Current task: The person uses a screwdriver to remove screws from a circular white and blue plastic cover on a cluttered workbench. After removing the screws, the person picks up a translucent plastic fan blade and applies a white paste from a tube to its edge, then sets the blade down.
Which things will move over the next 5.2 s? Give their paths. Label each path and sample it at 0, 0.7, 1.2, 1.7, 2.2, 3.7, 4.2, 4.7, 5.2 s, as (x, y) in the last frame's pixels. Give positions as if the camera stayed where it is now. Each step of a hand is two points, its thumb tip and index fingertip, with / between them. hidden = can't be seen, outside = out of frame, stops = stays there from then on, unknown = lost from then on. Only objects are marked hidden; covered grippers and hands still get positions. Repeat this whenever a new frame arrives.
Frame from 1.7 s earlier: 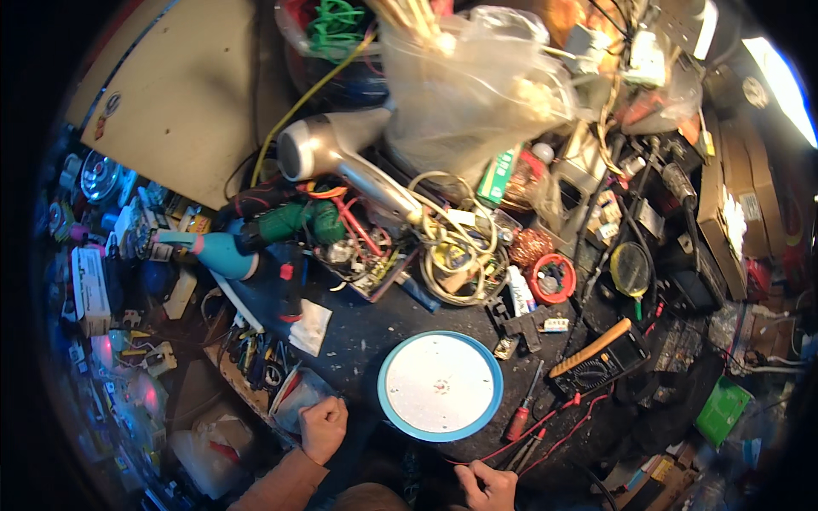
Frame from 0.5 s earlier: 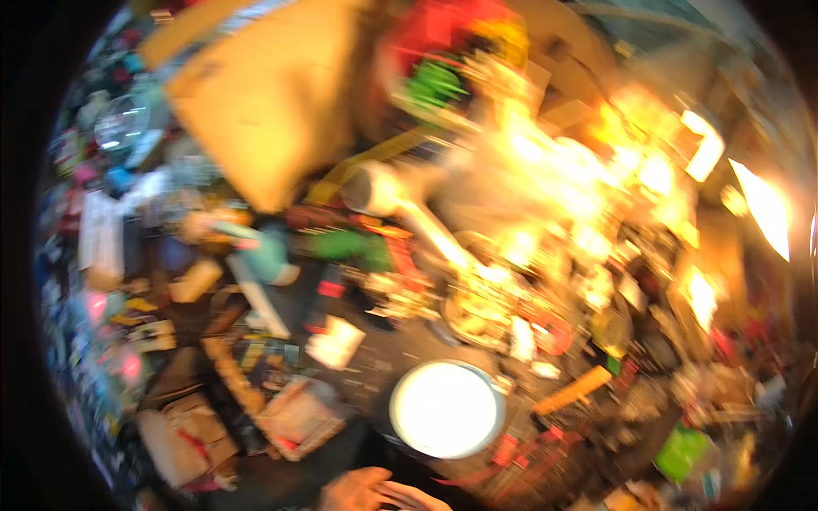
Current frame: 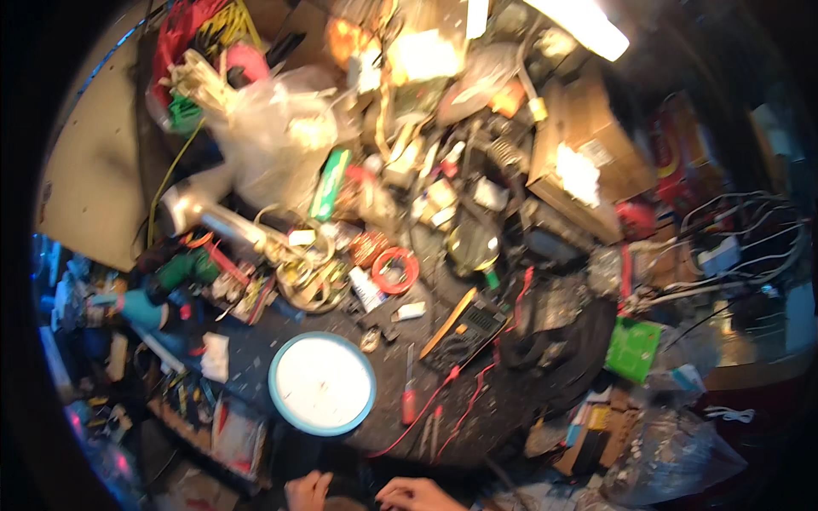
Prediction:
translucent round plastic cover: hidden hidden hidden hidden hidden hidden hidden (274, 442) (267, 365)
round white and blue lamp base: (322, 383) (338, 389) hidden hidden hidden hidden (298, 359) (295, 329) (295, 329)
left hand: (323, 474)/(320, 482) (297, 385)/(306, 384) (274, 414)/(274, 398) (274, 422)/(268, 403) (300, 417)/(290, 399) unknown
right hand: (383, 496)/(379, 498) (386, 396)/(385, 382) (248, 425)/(242, 407) (226, 431)/(221, 414) (227, 412)/(224, 396) unknown

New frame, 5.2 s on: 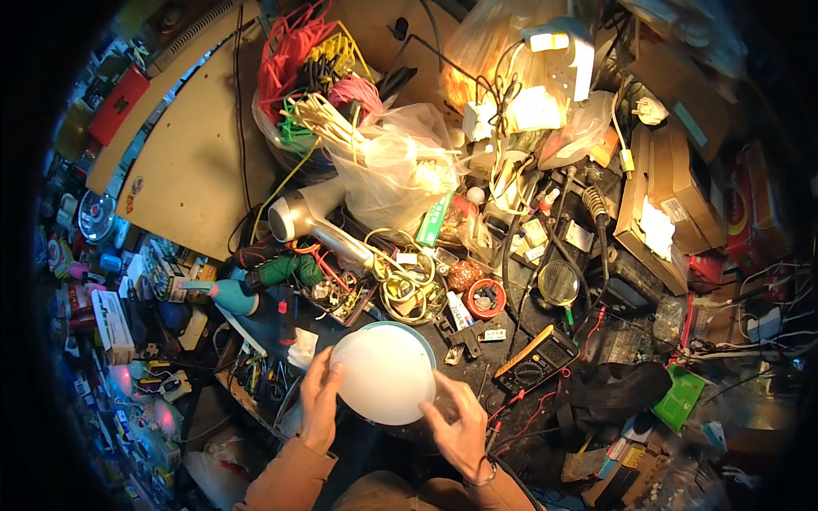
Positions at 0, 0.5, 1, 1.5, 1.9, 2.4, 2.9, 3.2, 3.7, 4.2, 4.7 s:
translucent round plastic cover: (382, 376) (390, 371) (405, 368) (412, 361) stops
white glue tube with black squeezer: (460, 314) (460, 314) (458, 315) (457, 331) (458, 336) (458, 432) (464, 471) (459, 447) (469, 437) (466, 432) (464, 421)
small white tube cap: (452, 296) (452, 296) (449, 295) (451, 313) hidden hidden hidden hidden hidden hidden hidden
left hand: (341, 364)/(338, 348) (358, 370)/(351, 346) (377, 354)/(377, 335) (437, 329)/(446, 303) (444, 318)/(452, 310) (424, 431)/(449, 418) (429, 474)/(434, 463) (442, 444)/(425, 435) (456, 427)/(435, 419) (447, 418)/(439, 408) (452, 395)/(429, 403)
right hand: (422, 404)/(434, 374) (430, 401)/(441, 379) (463, 355)/(480, 350) (467, 369)/(484, 354) (461, 371)/(479, 357) (451, 446)/(449, 411) (453, 493)/(430, 492) (434, 466)/(436, 448) (442, 450)/(447, 432) (443, 444)/(446, 427) (443, 436)/(452, 419)

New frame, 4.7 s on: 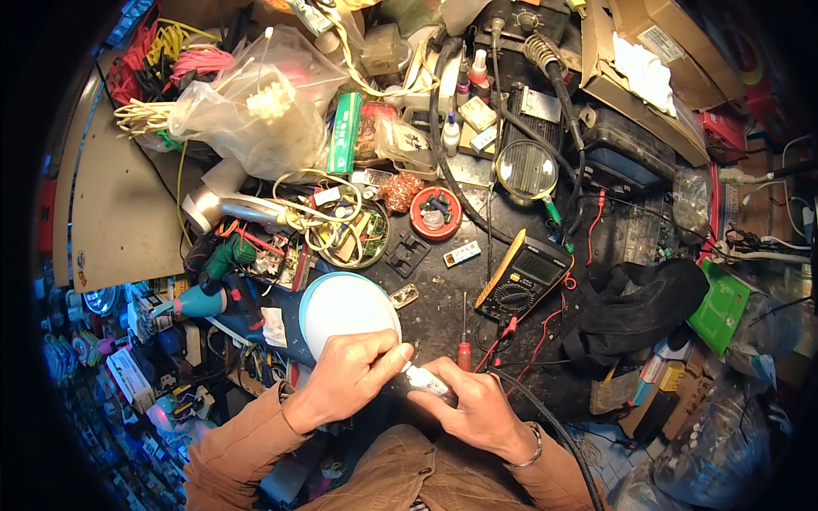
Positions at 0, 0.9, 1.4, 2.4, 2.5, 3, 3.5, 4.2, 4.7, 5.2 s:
translucent round plastic cover: (353, 316) (353, 316) (351, 329) (276, 393) (282, 388) (291, 378) (267, 381) (263, 384) stops
white glue tube with black squeezer: (427, 382) (456, 391) (438, 345) (350, 428) (355, 423) (330, 442) (327, 439) (341, 441) stops
left hand: (406, 351)/(385, 365) (417, 369)/(420, 364) (304, 343)/(299, 326) (252, 316)/(294, 336) (258, 312)/(284, 339) (248, 310)/(257, 344) (205, 305)/(227, 346) (196, 305)/(225, 348) unknown
right hand: (413, 399)/(423, 377) (438, 393)/(441, 373) (413, 353)/(421, 334) (325, 446)/(326, 433) (328, 441)/(330, 427) (326, 451)/(319, 426) (327, 447)/(316, 424) (337, 451)/(332, 429) (339, 453)/(329, 432) (345, 456)/(333, 437)

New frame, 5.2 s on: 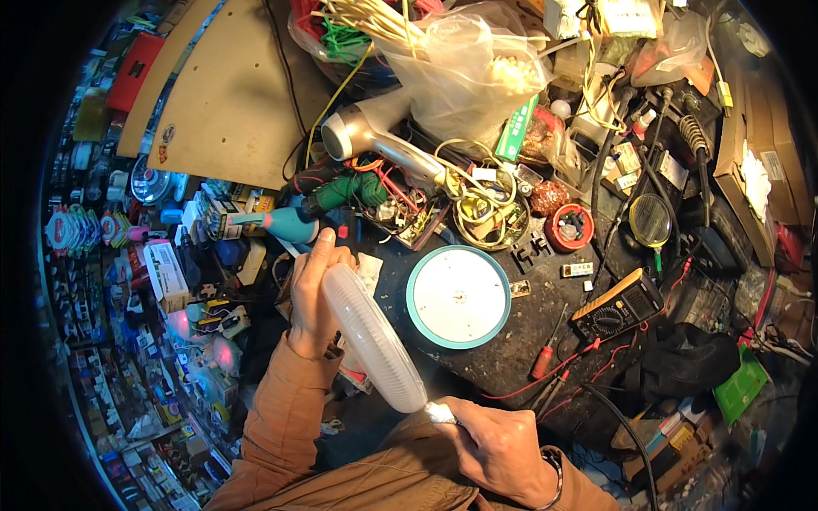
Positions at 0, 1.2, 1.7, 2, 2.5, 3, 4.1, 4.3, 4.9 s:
translucent round plastic cover: (374, 339) (375, 350) (378, 353) (379, 357) (377, 363) (376, 369) (380, 384) (384, 391) (395, 408)
left hand: (320, 227)/(326, 285) (321, 231)/(329, 297) (331, 236)/(336, 303) (334, 240)/(339, 306) (339, 250)/(339, 313) (348, 269)/(342, 320) (391, 324)/(369, 334) (398, 336)/(375, 338) (420, 367)/(377, 366)
right hand: (442, 424)/(440, 403) (440, 434)/(437, 416) (446, 437)/(440, 422) (448, 439)/(443, 424) (449, 442)/(443, 428) (446, 442)/(443, 428) (450, 440)/(449, 427) (451, 442)/(451, 430) (456, 446)/(452, 434)

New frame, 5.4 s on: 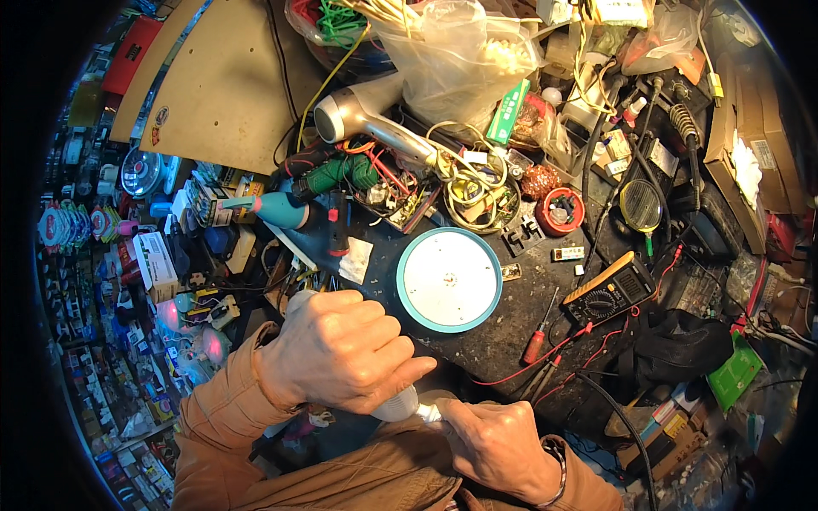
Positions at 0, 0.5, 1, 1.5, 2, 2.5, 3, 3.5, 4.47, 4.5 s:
translucent round plastic cover: (395, 404) (390, 395) (395, 415) (392, 367) (359, 335) (346, 319) (346, 315) stops
white glue tube with black squeezer: (431, 413) (494, 386) (473, 394) (485, 407) (486, 379) (422, 398) (421, 393) stops
left hand: (419, 365)/(373, 363) (427, 352)/(398, 341) (444, 382)/(421, 371) (363, 257)/(378, 321) (324, 237)/(318, 275) (314, 221)/(300, 257) (310, 218)/(299, 254) (313, 212)/(301, 249) (312, 206)/(297, 248) (311, 205)/(297, 248)
right hand: (448, 431)/(445, 417) (449, 406)/(459, 379) (419, 421)/(445, 414) (438, 431)/(459, 425) (459, 393)/(462, 386) (419, 409)/(422, 398) (422, 403)/(421, 391) (424, 401)/(422, 387) stops

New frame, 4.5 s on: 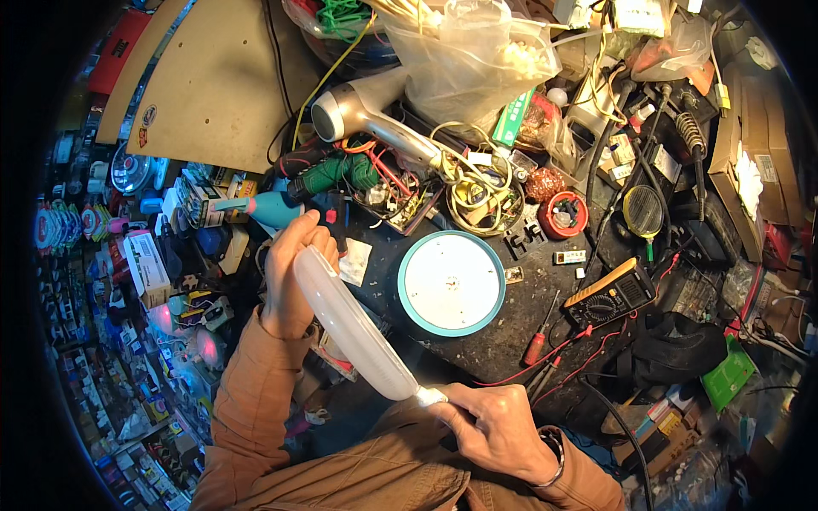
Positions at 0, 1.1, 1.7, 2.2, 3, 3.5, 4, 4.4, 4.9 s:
translucent round plastic cover: (355, 323) (358, 332) (359, 339) (359, 350) (362, 365) (372, 381) (391, 397) (400, 404) (407, 409)
white glue tube with black squeezer: (432, 397) (436, 401) (438, 402) (439, 405) (437, 407) stops
left hand: (311, 210)/(297, 256) (304, 204)/(293, 266) (307, 212)/(303, 282) (317, 230)/(307, 301) (335, 270)/(321, 312) (359, 301)/(337, 328) (388, 329)/(364, 342) (400, 336)/(373, 351) (410, 347)/(373, 365)
right hand: (433, 408)/(428, 393) (437, 411)/(442, 406) (439, 414)/(443, 410) (441, 416)/(444, 412) (442, 418)/(448, 417) (445, 420)/(450, 418) (444, 421)/(443, 412) (448, 423)/(455, 423) (445, 424)/(454, 424)

